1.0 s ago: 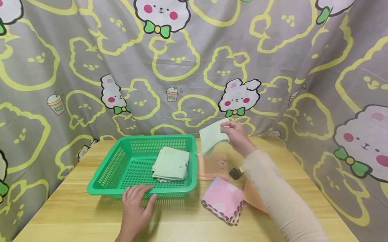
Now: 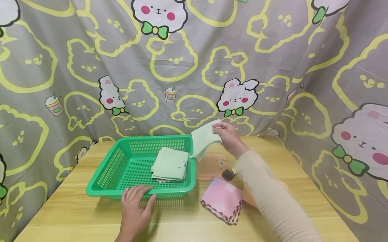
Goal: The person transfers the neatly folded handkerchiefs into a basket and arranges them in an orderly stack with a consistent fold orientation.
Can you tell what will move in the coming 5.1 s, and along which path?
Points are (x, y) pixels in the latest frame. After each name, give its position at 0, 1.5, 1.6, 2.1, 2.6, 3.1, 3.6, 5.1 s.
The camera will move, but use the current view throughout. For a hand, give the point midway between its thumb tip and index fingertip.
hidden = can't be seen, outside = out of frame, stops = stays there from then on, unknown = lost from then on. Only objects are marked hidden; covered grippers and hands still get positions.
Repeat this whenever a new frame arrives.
light green folded handkerchief: (205, 138) (195, 140) (194, 139) (189, 140) (186, 141) (182, 144) (182, 146) (162, 146)
right hand: (212, 129) (201, 131) (200, 131) (196, 132) (191, 136) (188, 140) (187, 141) (170, 140)

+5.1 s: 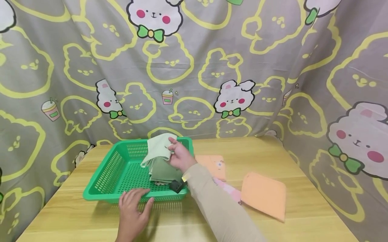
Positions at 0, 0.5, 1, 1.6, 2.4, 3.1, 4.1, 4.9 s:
light green folded handkerchief: (159, 148) (161, 155) (158, 158) (164, 165) (165, 166) stops
right hand: (167, 143) (167, 149) (163, 150) (172, 149) (169, 151) (171, 146) (175, 141) (198, 144)

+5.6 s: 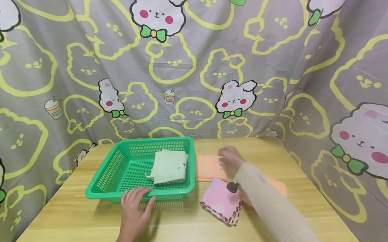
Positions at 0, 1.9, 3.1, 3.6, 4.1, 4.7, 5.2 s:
orange folded handkerchief with flower: (212, 168) (218, 162) (222, 154) (225, 150) (225, 147) (224, 145) (222, 143)
right hand: (219, 155) (231, 157) (232, 147) (227, 144) (233, 140) (233, 138) (231, 136)

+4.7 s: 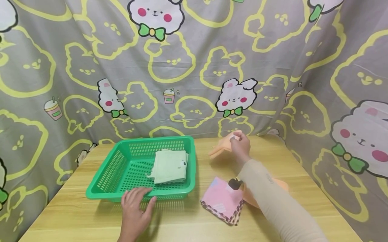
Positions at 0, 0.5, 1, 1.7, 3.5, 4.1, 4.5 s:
orange folded handkerchief with flower: (224, 145) (222, 142) (220, 140) (216, 137) (209, 133) (204, 134) (202, 135)
right hand: (233, 137) (231, 135) (229, 133) (225, 129) (215, 125) (212, 128) unknown

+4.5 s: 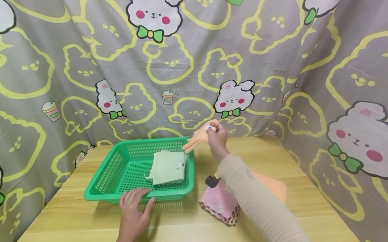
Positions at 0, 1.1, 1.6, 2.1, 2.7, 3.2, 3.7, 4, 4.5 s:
orange folded handkerchief with flower: (201, 136) (194, 138) hidden hidden (181, 144) (177, 145) (174, 148) stops

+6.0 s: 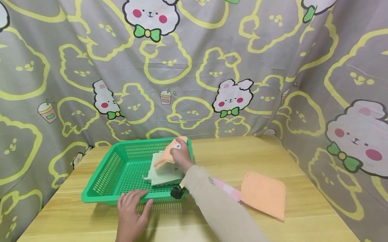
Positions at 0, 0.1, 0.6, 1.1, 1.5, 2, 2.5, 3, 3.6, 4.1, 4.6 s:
orange folded handkerchief with flower: (169, 153) (167, 153) (161, 155) (158, 163) (163, 167) (162, 168) (161, 169) (164, 169) (165, 169) stops
right hand: (173, 145) (172, 145) (167, 148) (163, 153) (168, 157) (170, 159) (174, 157) (175, 156) (175, 151) (173, 146) (188, 142)

